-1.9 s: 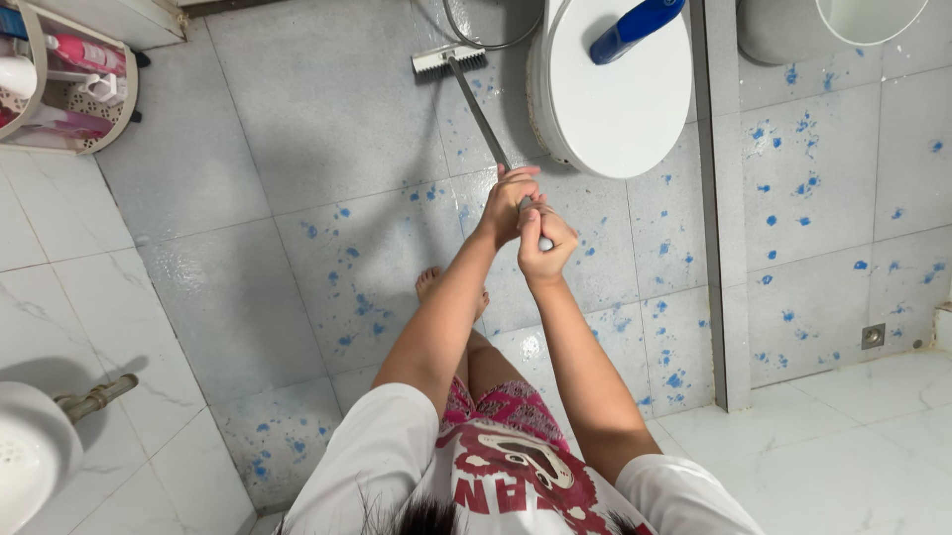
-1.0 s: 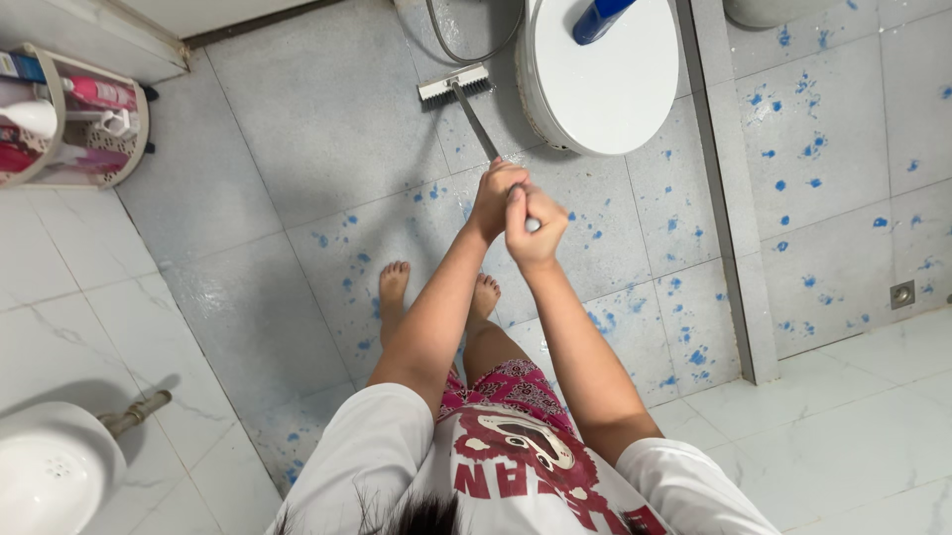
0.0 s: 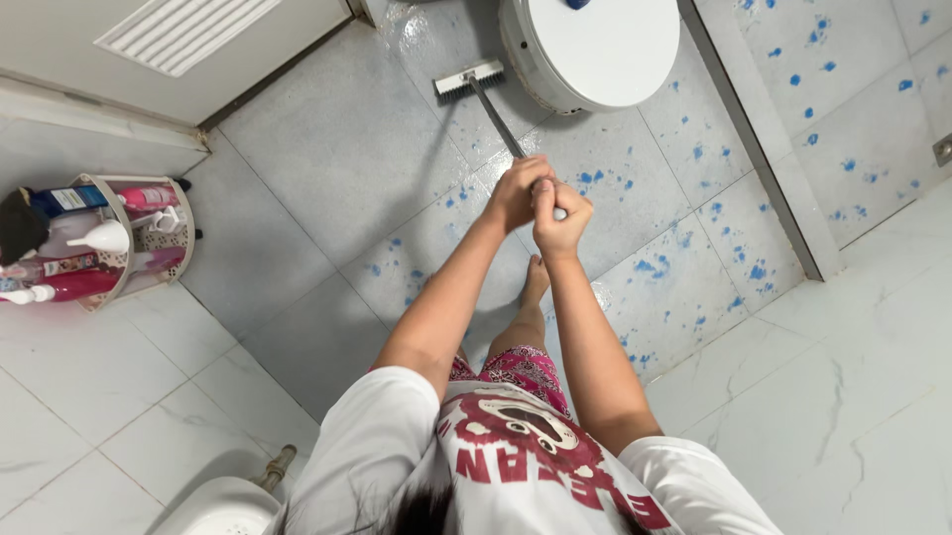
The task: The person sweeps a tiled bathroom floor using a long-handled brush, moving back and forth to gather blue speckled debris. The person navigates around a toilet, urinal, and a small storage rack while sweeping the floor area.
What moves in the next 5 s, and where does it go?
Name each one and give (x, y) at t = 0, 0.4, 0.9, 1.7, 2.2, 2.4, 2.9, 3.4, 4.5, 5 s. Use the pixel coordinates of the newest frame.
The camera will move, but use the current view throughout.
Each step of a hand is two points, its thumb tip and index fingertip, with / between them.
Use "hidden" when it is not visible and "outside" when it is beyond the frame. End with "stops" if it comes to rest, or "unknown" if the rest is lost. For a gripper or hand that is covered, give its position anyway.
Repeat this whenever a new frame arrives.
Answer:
long-handled floor brush with white head: (492, 114) (478, 77) (471, 92) (486, 86) (486, 62) (486, 87) (464, 62) (435, 102) (468, 105) (489, 182)
left hand: (553, 186)/(547, 184) (536, 167)/(524, 167) (537, 166)/(523, 178) (553, 165)/(534, 174) (526, 144)/(518, 148) (544, 170)/(528, 176) (525, 140)/(513, 147) (524, 164)/(510, 170) (515, 194)/(506, 196) (530, 238)/(517, 229)
right hand: (546, 184)/(540, 202) (517, 163)/(513, 177) (517, 164)/(510, 182) (526, 164)/(528, 184) (508, 149)/(513, 166) (521, 171)/(523, 184) (508, 143)/(506, 158) (504, 158)/(503, 181) (500, 199)/(501, 215) (493, 263)/(512, 265)

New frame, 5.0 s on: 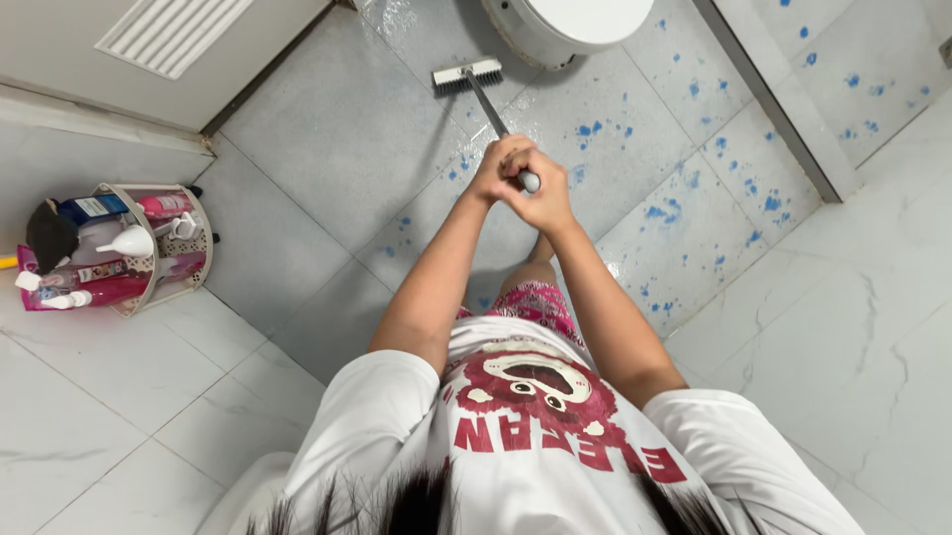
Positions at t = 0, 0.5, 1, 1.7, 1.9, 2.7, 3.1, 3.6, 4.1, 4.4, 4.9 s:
long-handled floor brush with white head: (486, 107) (486, 91) (494, 77) (512, 108) (492, 115) (481, 78) (510, 114) (523, 98) (522, 124) (543, 171) (519, 148)
left hand: (534, 165)/(520, 160) (542, 142)/(527, 149) (545, 154)/(539, 154) (566, 169)/(560, 166) (549, 192)/(542, 192) (549, 166)/(539, 170) (592, 164)/(577, 168) (605, 149)/(588, 155) (591, 179)/(578, 183) (623, 197)/(608, 200) (594, 183)/(576, 190)
right hand: (501, 179)/(520, 179) (512, 140)/(517, 159) (531, 144)/(533, 157) (555, 159)/(557, 179) (534, 191)/(538, 208) (534, 169)/(538, 182) (582, 159)/(584, 180) (599, 147)/(595, 165) (581, 188)/(588, 201) (613, 203)/(619, 219) (588, 193)/(597, 209)

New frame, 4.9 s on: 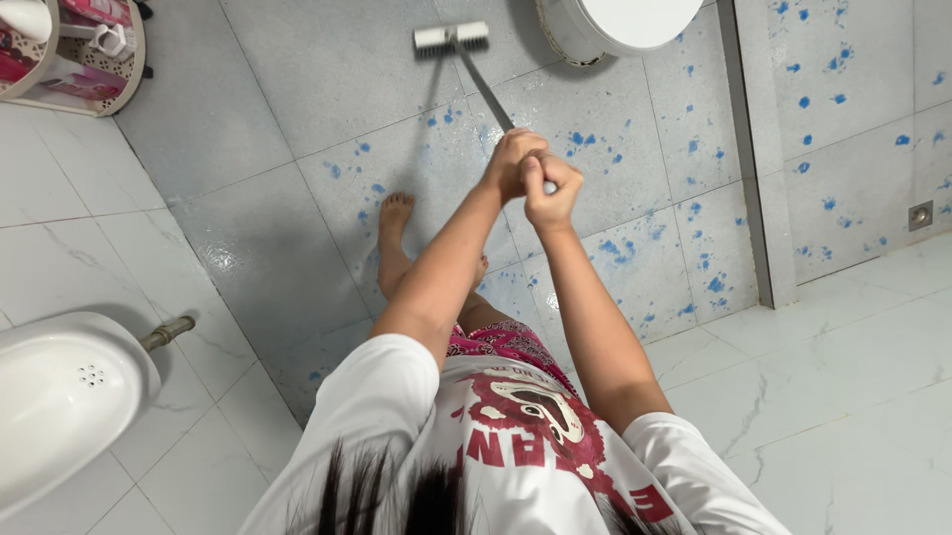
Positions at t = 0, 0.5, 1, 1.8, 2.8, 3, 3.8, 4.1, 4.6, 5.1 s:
long-handled floor brush with white head: (480, 83) (455, 84) (456, 96) (453, 91) (455, 117) (445, 93) (451, 105) (455, 92) (413, 83) (383, 60)
left hand: (548, 163)/(527, 162) (520, 171)/(508, 173) (527, 180)/(511, 180) (528, 170)/(510, 178) (533, 178)/(512, 177) (524, 171)/(504, 173) (532, 176)/(509, 176) (524, 163)/(504, 166) (494, 158)/(474, 159) (472, 119)/(450, 123)
right hand: (530, 159)/(533, 183) (500, 177)/(503, 194) (506, 183)/(505, 199) (500, 178)/(502, 197) (512, 176)/(510, 194) (500, 176)/(498, 191) (510, 173)/(510, 194) (500, 166)/(501, 187) (462, 154)/(471, 178) (439, 113)/(447, 139)

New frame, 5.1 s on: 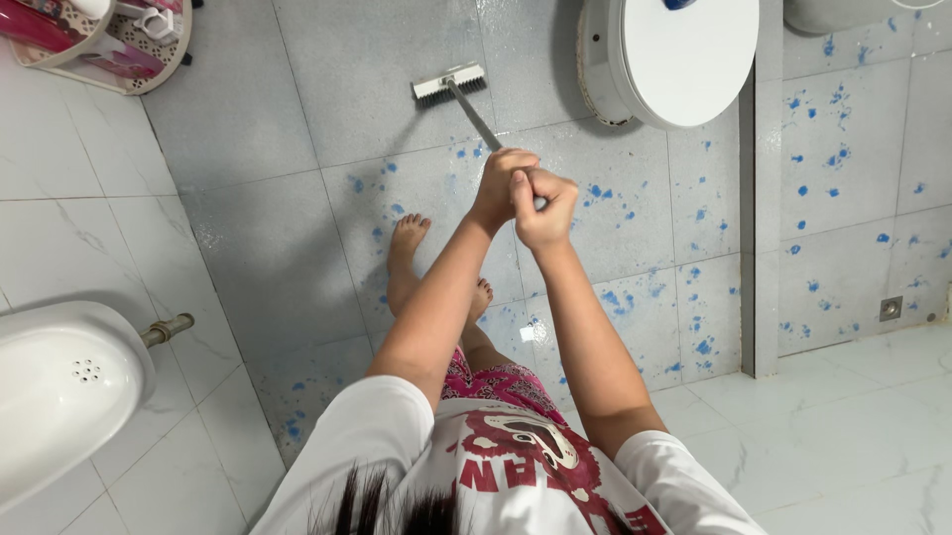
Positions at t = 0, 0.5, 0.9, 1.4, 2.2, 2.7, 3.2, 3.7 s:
long-handled floor brush with white head: (472, 114) (475, 111) (473, 92) (478, 89) (482, 99) (486, 103) (478, 65) (590, 121)
left hand: (541, 179)/(518, 180) (543, 180)/(522, 179) (530, 172)/(513, 170) (532, 173)/(516, 171) (542, 171)/(521, 168) (544, 184)/(527, 182) (523, 155)/(510, 161) (608, 211)/(584, 213)
right hand: (520, 175)/(522, 199) (525, 175)/(524, 198) (509, 172)/(513, 192) (509, 174)/(516, 195) (523, 168)/(529, 190) (525, 184)/(532, 206) (499, 169)/(506, 186) (582, 211)/(580, 232)

